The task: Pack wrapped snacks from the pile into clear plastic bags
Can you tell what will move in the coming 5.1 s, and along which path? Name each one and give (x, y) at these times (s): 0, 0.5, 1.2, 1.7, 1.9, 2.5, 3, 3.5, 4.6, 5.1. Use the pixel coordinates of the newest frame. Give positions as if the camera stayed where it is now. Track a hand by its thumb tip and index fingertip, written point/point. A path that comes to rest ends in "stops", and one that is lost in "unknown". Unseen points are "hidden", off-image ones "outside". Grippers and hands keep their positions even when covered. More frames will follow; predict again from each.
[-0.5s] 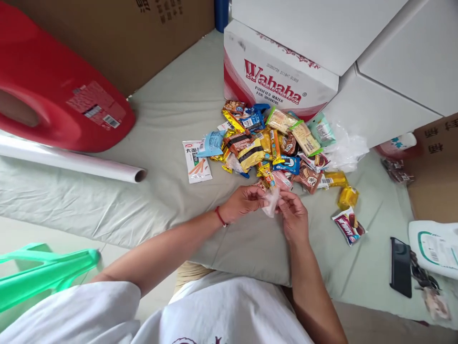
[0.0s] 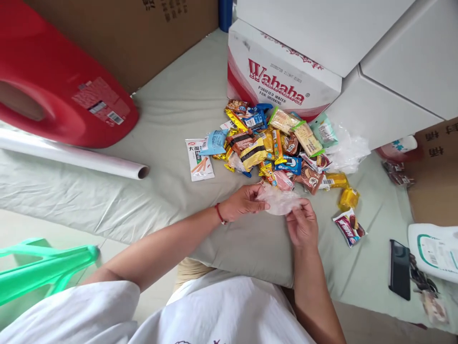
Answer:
clear plastic bag: (279, 200) (275, 221) (272, 218) (273, 205) (275, 213) (264, 206) (272, 214) (264, 210) (277, 240) (268, 250)
left hand: (272, 209)/(259, 203) (267, 208)/(263, 201) (267, 196)/(258, 197) (265, 191)/(259, 191) (262, 184)/(257, 189) (258, 183)/(254, 188) (259, 182)/(254, 188) (262, 183)/(255, 189) (246, 216)/(242, 220) (223, 248)/(217, 240)
right hand: (292, 207)/(294, 205) (290, 212)/(285, 205) (280, 208)/(277, 204) (292, 206)/(293, 204) (298, 211)/(298, 209) (273, 228)/(271, 228) (323, 247)/(320, 248) (286, 218)/(281, 214) (307, 224)/(302, 225) (272, 198)/(274, 204)

